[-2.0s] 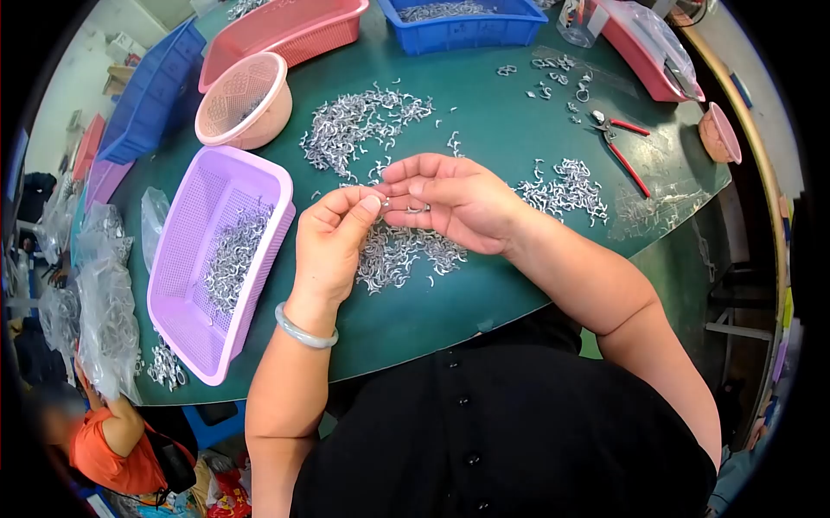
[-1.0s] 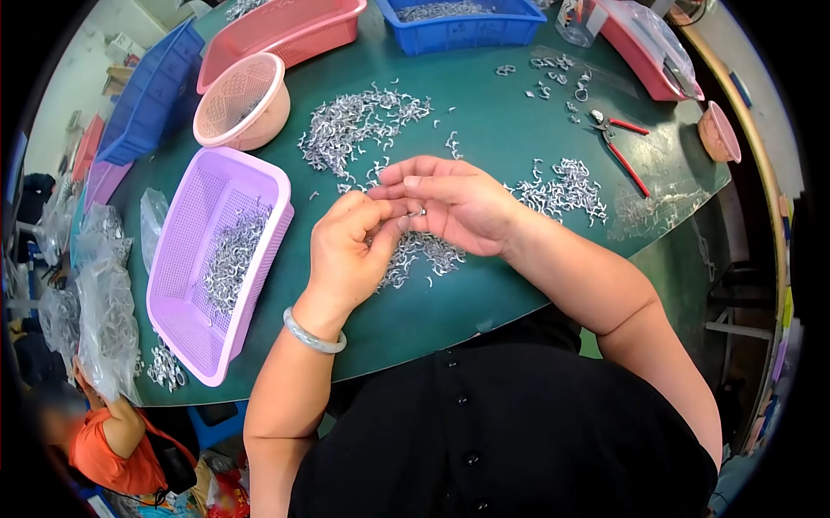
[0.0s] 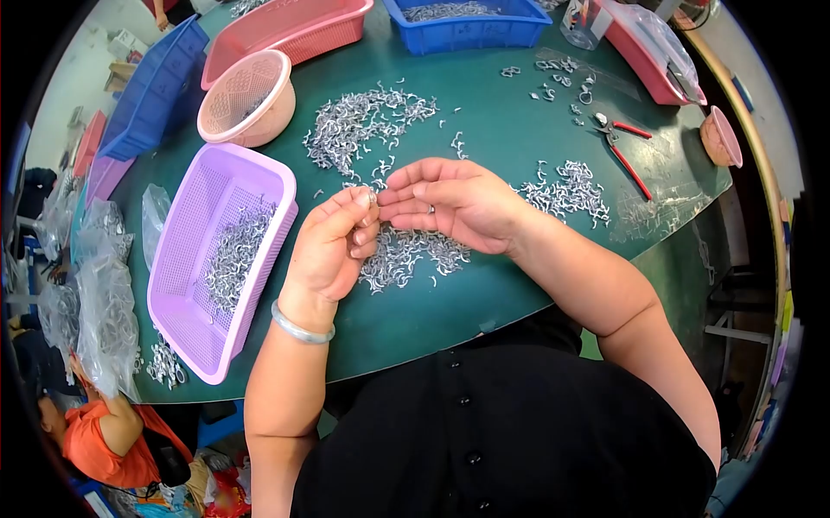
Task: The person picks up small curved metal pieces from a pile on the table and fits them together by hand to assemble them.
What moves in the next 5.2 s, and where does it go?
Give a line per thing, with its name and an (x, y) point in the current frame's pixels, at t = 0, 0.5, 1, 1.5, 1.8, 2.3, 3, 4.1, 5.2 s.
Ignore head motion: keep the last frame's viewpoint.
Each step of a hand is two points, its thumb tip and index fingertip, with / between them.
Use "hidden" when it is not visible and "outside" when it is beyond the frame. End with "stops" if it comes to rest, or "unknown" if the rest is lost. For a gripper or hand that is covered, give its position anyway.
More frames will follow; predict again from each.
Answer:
small bunch of curved metal pieces: (370, 199) (363, 228) (368, 214) (374, 199) (369, 191) (298, 188) hidden hidden hidden
small curved metal piece: (431, 208) (428, 203) (408, 212) hidden hidden hidden hidden hidden hidden
small curved metal piece: hidden hidden hidden hidden hidden (495, 229) (500, 231) (509, 285) hidden
left hand: (365, 196)/(368, 202) (364, 205)/(369, 204) (399, 208)/(408, 202) (369, 198)/(380, 199) (363, 193)/(377, 198) (285, 195)/(296, 201) (243, 277)/(239, 261) (498, 287)/(505, 272) (360, 308)/(358, 293)
right hand: (413, 188)/(394, 185) (421, 162)/(397, 170) (420, 165)/(387, 178) (423, 160)/(388, 171) (421, 161)/(389, 170) (426, 168)/(408, 159) (510, 226)/(508, 221) (522, 290)/(528, 281) (558, 196)/(557, 193)

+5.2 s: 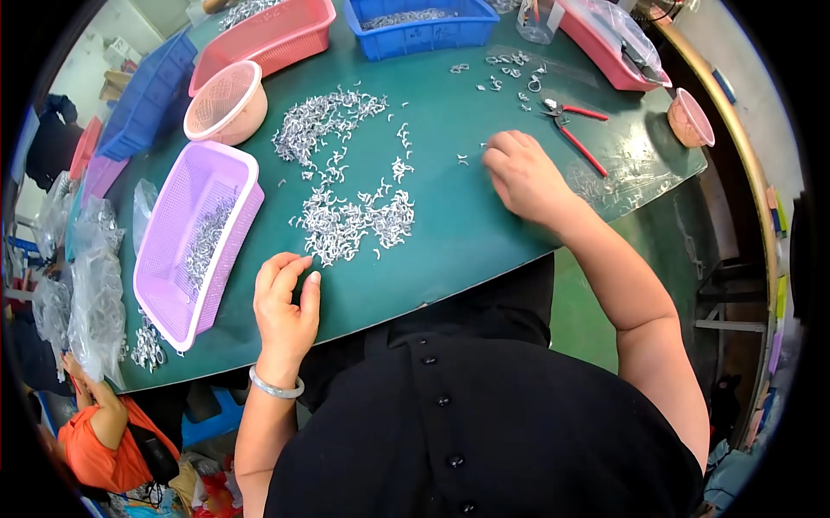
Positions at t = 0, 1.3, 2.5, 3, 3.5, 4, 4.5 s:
left hand: (309, 277)/(307, 263) (327, 276)/(323, 265) (344, 246)/(337, 231) (350, 250)/(344, 234) (332, 282)/(324, 262) stops
right hand: (495, 171)/(494, 169) (531, 94)/(530, 93) (368, 223)/(354, 217) (370, 222)/(360, 217) stops

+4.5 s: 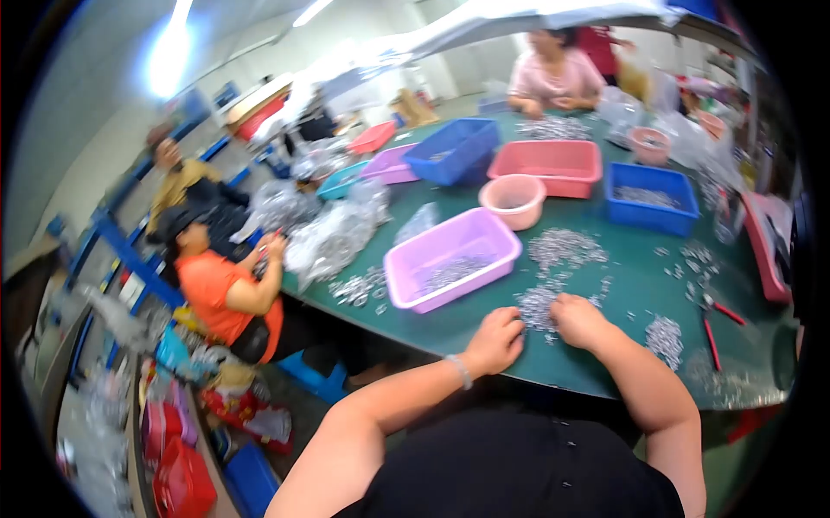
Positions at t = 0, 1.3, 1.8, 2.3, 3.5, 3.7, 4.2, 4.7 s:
handful of curved metal pieces: hidden hidden (571, 296) (577, 297) (570, 309) (570, 302) (563, 288) (569, 277)
right hand: (561, 322)/(557, 318) (561, 319)/(558, 316) (567, 290)/(566, 285) (572, 283)/(572, 283) (562, 297)/(565, 291) (566, 297)/(568, 293) (558, 284)/(556, 280) (558, 278)/(557, 273)

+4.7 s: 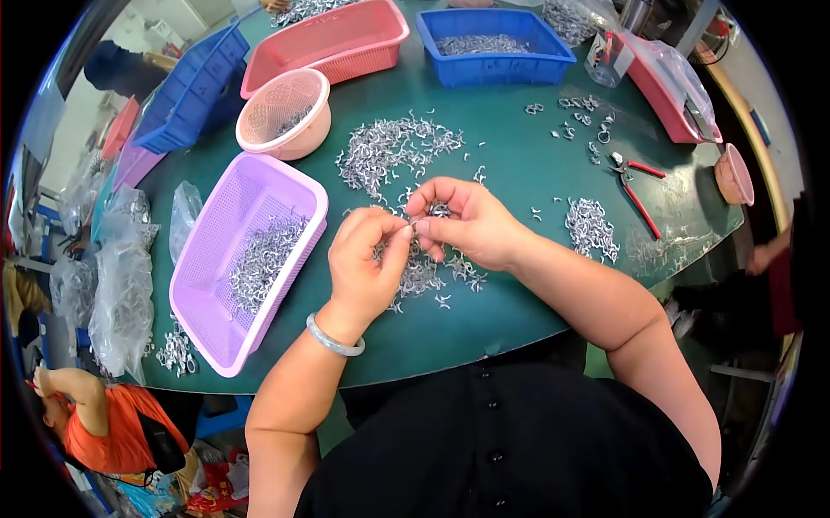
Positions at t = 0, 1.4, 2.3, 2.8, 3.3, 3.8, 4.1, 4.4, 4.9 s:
handful of curved metal pieces: (438, 214) (437, 237) (439, 228) stops
left hand: (405, 231)/(403, 229) (404, 244)/(403, 232) (390, 230)/(399, 224) (394, 243)/(397, 231) (414, 248)/(413, 246) (416, 253)/(422, 241) (419, 250)/(421, 243) (417, 250)/(418, 249) (408, 197)/(410, 202)
right hand: (420, 224)/(413, 214) (421, 228)/(416, 236) (426, 237)/(412, 232) (430, 228)/(417, 218) (427, 224)/(417, 217) (426, 226)/(416, 217) (425, 226)/(414, 220) (422, 232)/(415, 225) (422, 240)/(414, 235)

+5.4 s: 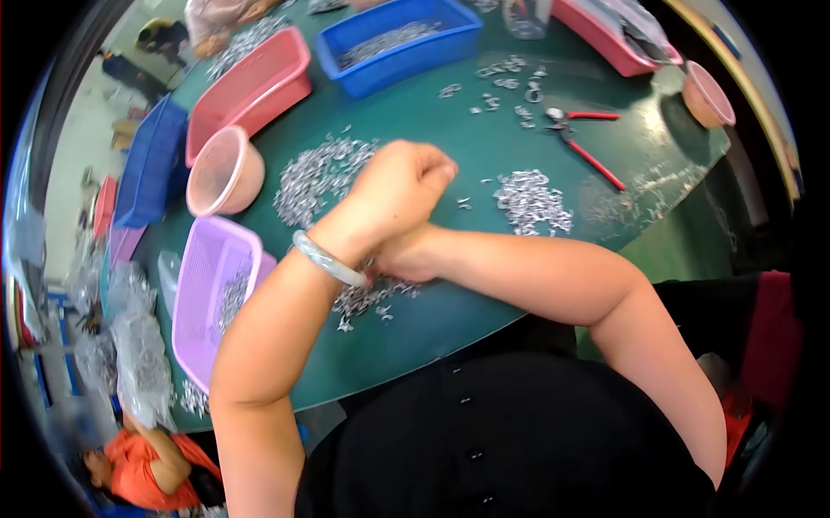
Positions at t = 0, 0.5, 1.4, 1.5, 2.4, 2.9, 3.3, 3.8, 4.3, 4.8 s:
handful of curved metal pieces: (351, 249) (350, 250) (350, 266) (344, 267) (359, 264) (359, 261) (352, 248) (357, 262) stops
left hand: (445, 172)/(443, 172) (328, 255)/(328, 246) (335, 263)/(332, 261) (335, 266)/(332, 264) (328, 248)/(331, 241) (325, 249)/(330, 249) (321, 249)/(329, 247) (314, 252)/(329, 251) (321, 259)/(324, 243) (327, 261)/(328, 251)
right hand: (340, 243)/(334, 246) (339, 216)/(324, 236) (336, 230)/(322, 249) (331, 233)/(317, 254) (334, 241)/(338, 254) (335, 242)/(338, 251) (331, 248)/(334, 253) (332, 240)/(335, 252) (334, 234)/(337, 250) (333, 241)/(336, 258)

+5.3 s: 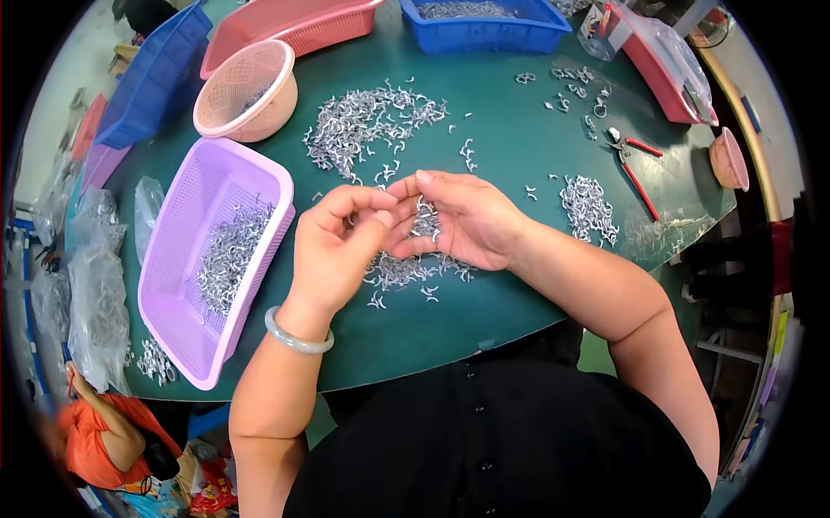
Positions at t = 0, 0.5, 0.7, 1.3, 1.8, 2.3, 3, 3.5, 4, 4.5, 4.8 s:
handful of curved metal pieces: (424, 220) (426, 221) (424, 227) (439, 234) (436, 230) (431, 225) (438, 238) (438, 237) (438, 235) (435, 228) (427, 216)
left hand: (388, 218)/(391, 201) (405, 240)/(407, 229) (398, 228)/(399, 225) (392, 214)/(390, 211) (396, 225)/(398, 205) (388, 208)/(387, 203) (399, 217)/(406, 203) (389, 211)/(394, 205) (392, 214)/(398, 203) (382, 204)/(390, 201) (369, 198)/(381, 194)
right hand: (420, 174)/(396, 196) (421, 177)/(397, 201) (416, 183)/(395, 206) (410, 206)/(408, 217) (416, 194)/(411, 214) (412, 217)/(405, 218) (413, 212)/(405, 223) (409, 214)/(405, 223) (409, 210)/(406, 217) (409, 213)/(401, 219) (430, 231)/(400, 209)

